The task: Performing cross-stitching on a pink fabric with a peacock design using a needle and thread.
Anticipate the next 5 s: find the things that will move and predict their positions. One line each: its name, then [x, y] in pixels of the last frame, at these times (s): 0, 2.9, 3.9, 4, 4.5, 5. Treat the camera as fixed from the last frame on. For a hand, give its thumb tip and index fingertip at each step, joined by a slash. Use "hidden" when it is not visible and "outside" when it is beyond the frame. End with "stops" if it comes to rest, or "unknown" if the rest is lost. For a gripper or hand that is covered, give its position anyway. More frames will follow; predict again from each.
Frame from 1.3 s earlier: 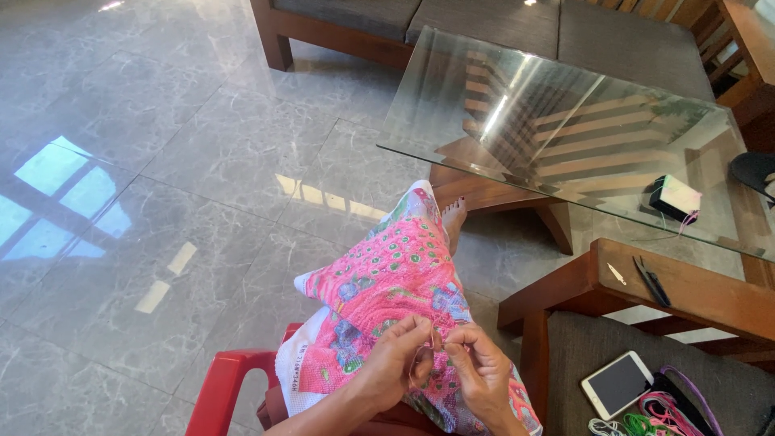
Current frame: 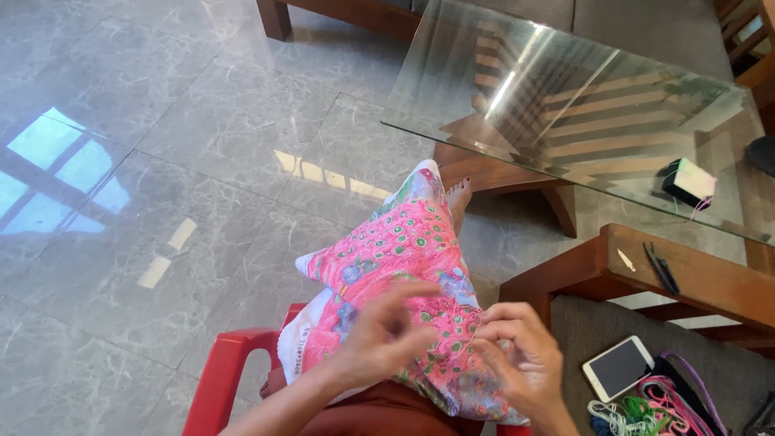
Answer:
needle with pink thread: [469, 338] [454, 376] [451, 356] [447, 351] [447, 364] [455, 354]
left hand: [436, 331]/[441, 299] [443, 379]/[454, 360] [435, 372]/[442, 353] [435, 372]/[442, 353] [435, 376]/[441, 360] [437, 373]/[439, 350]
right hand: [475, 341]/[476, 338] [485, 396]/[464, 375] [454, 370]/[447, 357] [450, 366]/[446, 353] [446, 373]/[448, 372] [458, 362]/[456, 351]

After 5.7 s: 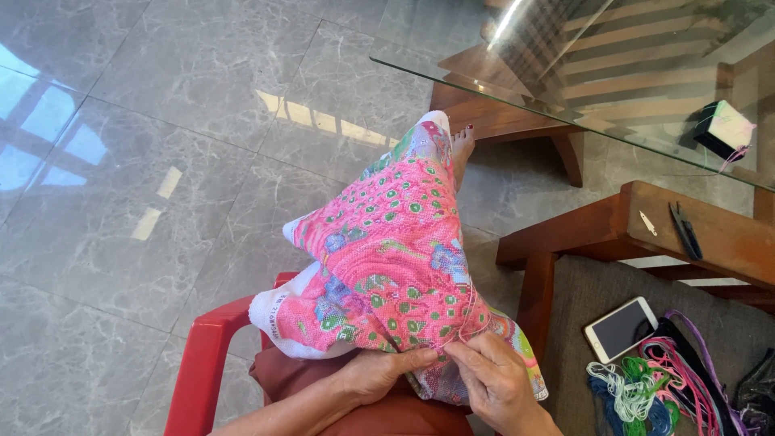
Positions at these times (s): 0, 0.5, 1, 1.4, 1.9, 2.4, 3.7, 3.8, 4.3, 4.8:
right hand: [455, 356]/[447, 341] [459, 351]/[447, 344] [457, 351]/[452, 343] [457, 356]/[451, 343] [459, 349]/[451, 347] [454, 352]/[446, 346] [452, 350]/[450, 356] [451, 350]/[447, 355] [451, 357]/[450, 358] [453, 353]/[453, 346]

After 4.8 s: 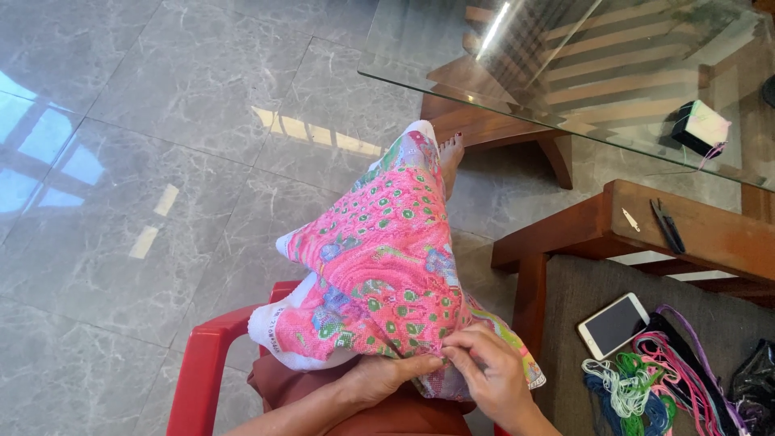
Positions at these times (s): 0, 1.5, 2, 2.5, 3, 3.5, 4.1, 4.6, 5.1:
needle with pink thread: [441, 350] hidden [452, 353] [451, 352] [456, 347] [460, 351] [461, 348] [458, 346] [449, 350]
left hand: [440, 361]/[442, 332] [441, 354]/[441, 338] [441, 362]/[445, 342] [441, 362]/[444, 340] [447, 356]/[442, 339] [446, 363]/[453, 342] [448, 359]/[447, 347] [443, 343]/[449, 333] [437, 350]/[439, 347]

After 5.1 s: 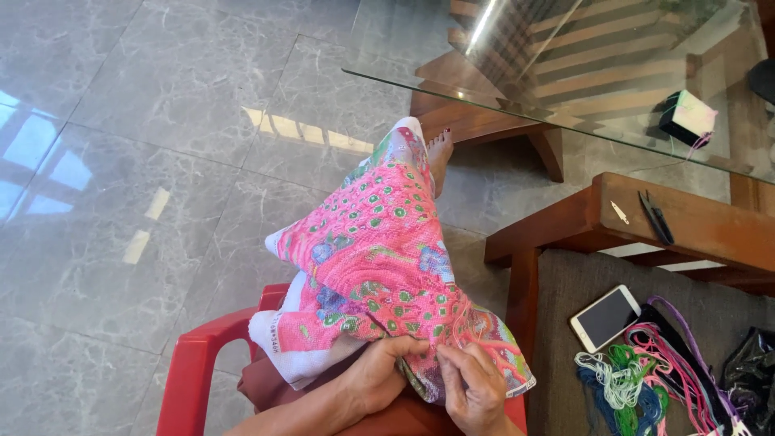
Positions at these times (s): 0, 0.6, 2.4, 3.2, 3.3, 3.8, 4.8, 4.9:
needle with pink thread: [440, 346] [446, 355] [606, 277] [453, 341] [443, 344] [434, 347] stops
left hand: [428, 346]/[430, 344] [434, 351]/[440, 330] [425, 361]/[425, 336] [424, 349]/[431, 329] [423, 350]/[433, 332] [422, 349]/[429, 330] [422, 347]/[422, 333] [420, 347]/[427, 341]
right hand: [441, 356]/[439, 346] [452, 355]/[451, 359] outside/[750, 198] [464, 348]/[458, 346] [452, 354]/[445, 349] [448, 355]/[437, 341] [445, 351]/[434, 343] [442, 351]/[433, 341]

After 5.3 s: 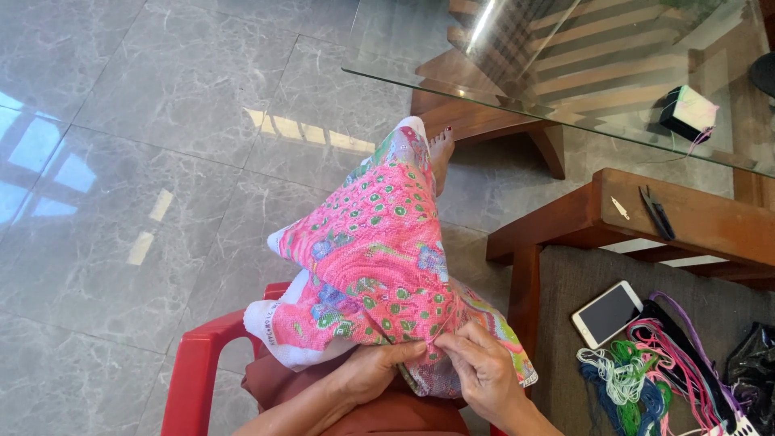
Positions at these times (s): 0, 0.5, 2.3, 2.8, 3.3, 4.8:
needle with pink thread: [436, 342] [436, 343] hidden [581, 324] [449, 345] [444, 343]
left hand: [425, 345]/[436, 323] [428, 345]/[438, 330] [431, 353]/[428, 329] [439, 357]/[435, 330] [437, 358]/[443, 334] [425, 352]/[430, 330]

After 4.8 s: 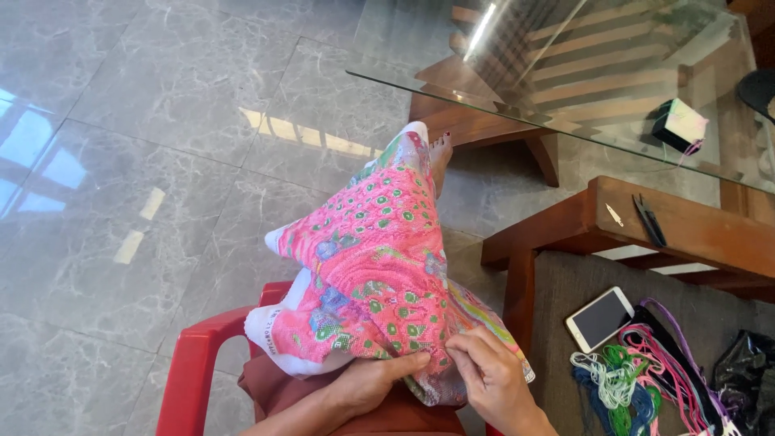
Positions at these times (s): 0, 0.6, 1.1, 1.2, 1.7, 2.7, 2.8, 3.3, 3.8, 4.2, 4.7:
needle with pink thread: [446, 345] [440, 346] [436, 347] [437, 347] [431, 346] [595, 296] [611, 291] [442, 348] stops

